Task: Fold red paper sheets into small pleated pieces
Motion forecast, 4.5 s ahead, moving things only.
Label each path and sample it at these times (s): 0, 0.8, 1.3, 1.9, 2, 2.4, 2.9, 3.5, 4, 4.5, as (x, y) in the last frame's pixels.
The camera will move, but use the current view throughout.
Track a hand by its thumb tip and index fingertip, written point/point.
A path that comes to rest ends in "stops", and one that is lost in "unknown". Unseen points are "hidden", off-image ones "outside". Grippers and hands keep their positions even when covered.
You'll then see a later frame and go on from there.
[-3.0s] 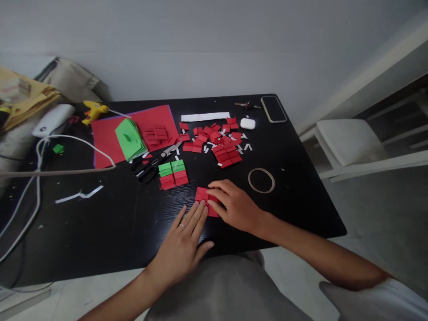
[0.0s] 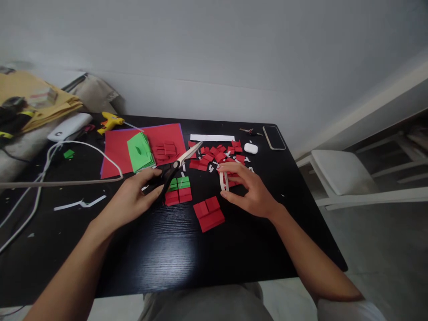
black-handled scissors: (174, 167) (170, 167) (183, 189) (183, 190) (183, 188) (179, 183) (185, 190) (185, 191) (184, 191) (170, 180)
thin roll of tape: (224, 182) (223, 180) (219, 184) (220, 186) (220, 188) (220, 188) (219, 192) (218, 194) (219, 195) (250, 201)
left hand: (165, 184)/(166, 178) (169, 184)/(155, 184) (177, 200)/(166, 198) (173, 201)/(165, 198) (172, 198)/(166, 194) (166, 195)/(164, 191) (172, 202)/(165, 203) (170, 203)/(162, 206) (165, 200)/(163, 201) (157, 192)/(156, 189)
right hand: (223, 192)/(217, 172) (222, 180)/(216, 167) (218, 200)/(213, 168) (218, 196)/(213, 173) (218, 195)/(213, 173) (218, 191)/(213, 175) (216, 193)/(210, 175) (215, 192)/(210, 176) (216, 197)/(214, 185) (244, 212)/(241, 192)

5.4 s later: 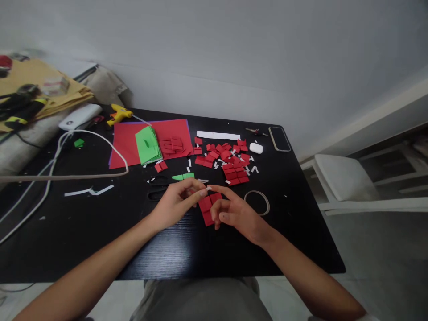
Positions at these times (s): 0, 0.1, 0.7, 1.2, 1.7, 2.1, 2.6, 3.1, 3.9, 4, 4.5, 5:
small red paper sheet: (177, 144) (177, 144) (173, 148) (184, 145) (216, 187) (218, 198) (223, 201) (224, 203) (223, 204) (223, 203) (226, 202) (221, 211)
short white tape strip: (207, 189) (206, 188) (187, 175) (165, 150) (196, 164) (207, 178) (220, 192) (220, 193) (219, 194) (220, 194) (223, 190) (220, 200)
left hand: (208, 191)/(206, 192) (206, 191)/(203, 195) (188, 185)/(187, 183) (178, 166)/(169, 159) (213, 181)/(200, 161) (216, 191)/(206, 177) (211, 194)/(212, 198) (212, 195)/(213, 199) (212, 195)/(211, 199) (213, 196)/(211, 199) (213, 189)/(210, 190) (216, 199)/(216, 201)
right hand: (217, 218)/(207, 189) (213, 215)/(207, 187) (180, 153)/(167, 142) (198, 147)/(189, 144) (219, 189)/(219, 178) (216, 198)/(215, 190) (217, 196)/(215, 194) (217, 197)/(214, 195) (216, 198)/(215, 197) (218, 198)/(216, 197) (222, 194)/(220, 194) (244, 211)/(240, 187)

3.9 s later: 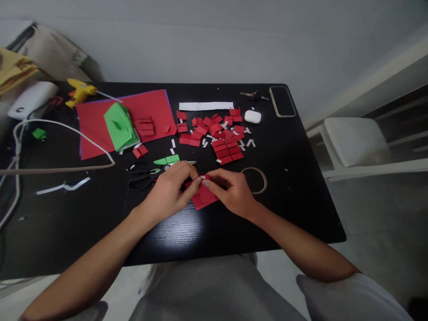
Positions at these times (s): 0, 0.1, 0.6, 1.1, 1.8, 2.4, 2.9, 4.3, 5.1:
black-handled scissors: (150, 176) (150, 176) (150, 176) (150, 176) (166, 168) (173, 161) (181, 178) (179, 174) (184, 177)
thin roll of tape: (253, 180) (253, 180) (253, 180) (249, 180) (241, 166) (212, 173) (221, 173) (222, 172) (218, 178)
left hand: (198, 179)/(197, 183) (199, 180)/(197, 184) (197, 173)/(195, 174) (203, 183)/(205, 184) (149, 177)/(150, 173) (163, 183)/(160, 174) (173, 190)/(162, 184) (172, 188)/(161, 184) (171, 186)/(161, 187)
right hand: (203, 182)/(202, 180) (204, 181)/(203, 181) (208, 177)/(207, 177) (238, 191)/(233, 166) (238, 174)/(234, 150) (205, 195)/(204, 157) (214, 192)/(208, 155) (217, 195)/(214, 156) (217, 193)/(207, 157)

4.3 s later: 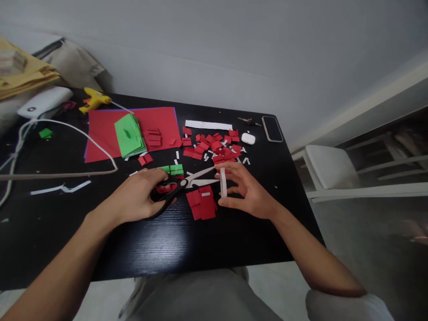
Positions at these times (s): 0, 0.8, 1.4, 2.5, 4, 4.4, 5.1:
black-handled scissors: (183, 184) (187, 186) (178, 179) (168, 179) stops
thin roll of tape: (223, 184) (220, 190) (225, 200) (252, 195) stops
small red paper sheet: (207, 205) (207, 205) (207, 205) (207, 205) (205, 186) (201, 189) (206, 193)
short white tape strip: (205, 193) (205, 193) (205, 193) (205, 193) hidden hidden (212, 201)
short white tape strip: hidden hidden hidden (221, 181) hidden hidden (202, 185)
left hand: (175, 196)/(164, 192) (173, 194)/(163, 195) (168, 192)/(158, 190) (162, 187)/(160, 187) (203, 194)/(194, 179) (200, 190)/(193, 178) (198, 189)/(198, 192)
right hand: (219, 204)/(218, 169) (218, 203)/(212, 169) (229, 218)/(222, 186) (235, 215)/(220, 173) (215, 182)/(216, 179) (203, 187)/(202, 181) (203, 188)/(202, 184)

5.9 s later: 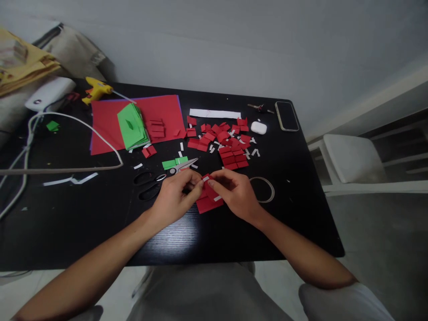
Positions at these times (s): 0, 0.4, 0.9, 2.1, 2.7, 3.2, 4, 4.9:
short white tape strip: (217, 198) (218, 198) (218, 199) (209, 208) (209, 206) (209, 204) (212, 200) (212, 198)
left hand: (203, 183)/(201, 188) (202, 184)/(200, 189) (203, 183)/(200, 189) (207, 184)/(204, 186) (206, 185)/(204, 186) (207, 185)/(204, 187) (209, 189)/(209, 189) (209, 190)/(211, 190)
right hand: (207, 182)/(207, 181) (208, 183)/(208, 181) (208, 183)/(207, 182) (210, 184)/(212, 186) (212, 186)/(213, 186) (212, 187)/(212, 186) (217, 186)/(208, 183) (217, 187)/(207, 184)

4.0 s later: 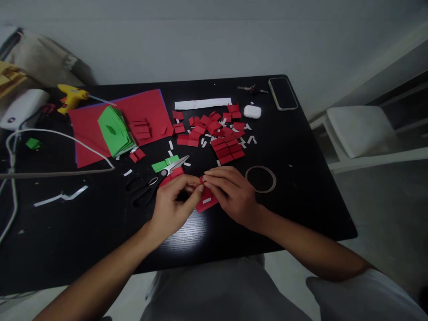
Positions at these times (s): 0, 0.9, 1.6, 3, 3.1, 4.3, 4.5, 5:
small red paper sheet: (205, 191) (206, 190) (206, 191) (193, 177) (193, 179) (193, 181) stops
short white tape strip: (207, 200) (206, 198) (206, 200) (205, 188) (205, 189) (203, 177) (204, 178) hidden
left hand: (203, 187)/(203, 187) (203, 188)/(205, 189) (203, 190)/(206, 190) (205, 191)/(196, 169) stops

